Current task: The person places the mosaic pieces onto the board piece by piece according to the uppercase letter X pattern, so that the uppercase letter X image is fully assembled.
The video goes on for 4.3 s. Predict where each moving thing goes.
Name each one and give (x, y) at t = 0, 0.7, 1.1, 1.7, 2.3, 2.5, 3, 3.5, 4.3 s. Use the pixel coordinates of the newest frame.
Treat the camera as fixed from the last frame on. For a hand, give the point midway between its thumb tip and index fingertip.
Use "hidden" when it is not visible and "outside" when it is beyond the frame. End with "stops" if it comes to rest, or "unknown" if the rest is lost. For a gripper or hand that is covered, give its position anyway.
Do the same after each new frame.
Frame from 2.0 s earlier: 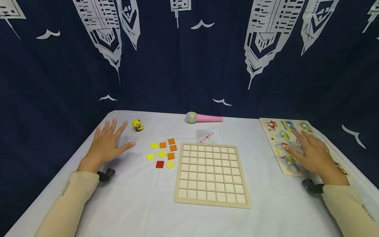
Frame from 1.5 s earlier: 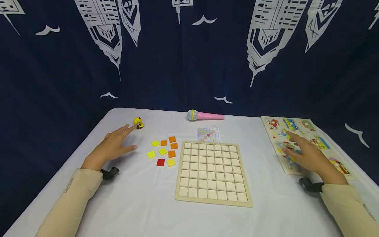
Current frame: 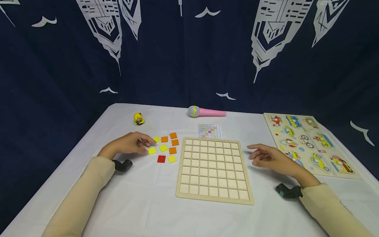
yellow square tile: (152, 151) (152, 151) (152, 151) (150, 149) (164, 148) (168, 146) (184, 146) (193, 146) (196, 147)
left hand: (155, 148) (156, 151) (155, 151) (152, 150) (165, 150) (169, 148) (184, 147) (195, 147) (198, 148)
right hand: (254, 155) (248, 163) stops

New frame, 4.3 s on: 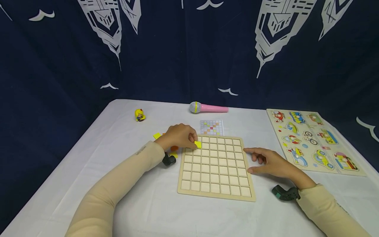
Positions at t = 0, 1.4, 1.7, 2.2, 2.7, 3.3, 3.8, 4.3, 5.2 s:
orange square tile: (166, 136) (166, 136) (166, 136) (166, 136) (166, 135) (167, 134) (175, 135) (187, 138) (214, 144)
left hand: (200, 145) (181, 136) (174, 131) (168, 134) (168, 136) (169, 134) (177, 136) (188, 139) (215, 145)

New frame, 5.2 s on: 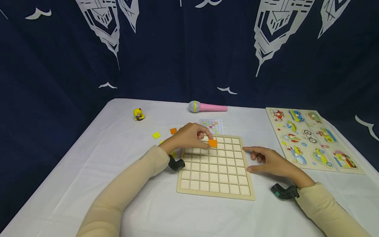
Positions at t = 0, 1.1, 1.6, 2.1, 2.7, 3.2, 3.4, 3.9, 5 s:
orange square tile: (213, 143) (230, 144) stops
left hand: (214, 145) (233, 146) (231, 146) (231, 147) (231, 147) (229, 144) (225, 147) (209, 153) (177, 150)

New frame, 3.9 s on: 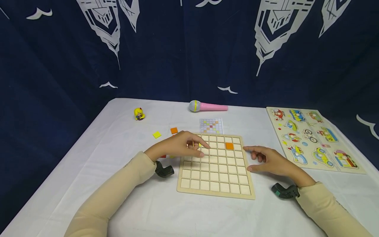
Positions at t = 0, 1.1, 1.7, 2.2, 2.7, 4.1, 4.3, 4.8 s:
yellow square tile: (174, 154) (174, 154) (173, 153) (174, 154) (177, 150) (205, 145) stops
left hand: (209, 152) (178, 150) (176, 155) (177, 155) (180, 152) (207, 148) (211, 147) (210, 149)

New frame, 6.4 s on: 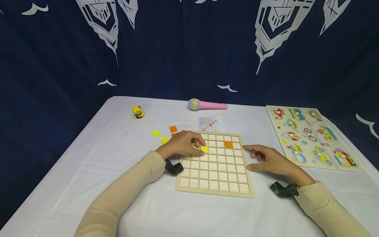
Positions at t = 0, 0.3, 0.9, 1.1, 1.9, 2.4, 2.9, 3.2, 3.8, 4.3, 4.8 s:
orange square tile: hidden hidden hidden (173, 145) (173, 145) (173, 144) (176, 140) (179, 137) (197, 141) (211, 142) (221, 145)
left hand: (207, 151) (208, 150) (202, 144) (196, 144) (175, 143) (176, 145) (177, 142) (181, 139) (198, 142) (212, 144) (223, 146)

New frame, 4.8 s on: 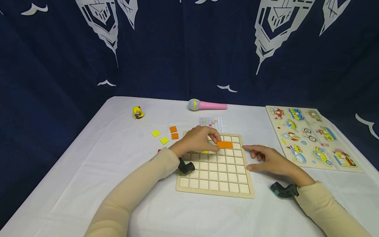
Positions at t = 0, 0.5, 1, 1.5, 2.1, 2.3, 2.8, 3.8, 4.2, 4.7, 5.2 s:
red square tile: (159, 151) (159, 151) (159, 151) (159, 151) (159, 151) (159, 151) (159, 151) (159, 151) (165, 154) (171, 151) (184, 147)
left hand: (223, 147) (225, 150) (223, 152) (223, 153) (222, 144) (216, 142) (192, 146) (165, 152) (166, 154) (172, 152) (184, 148)

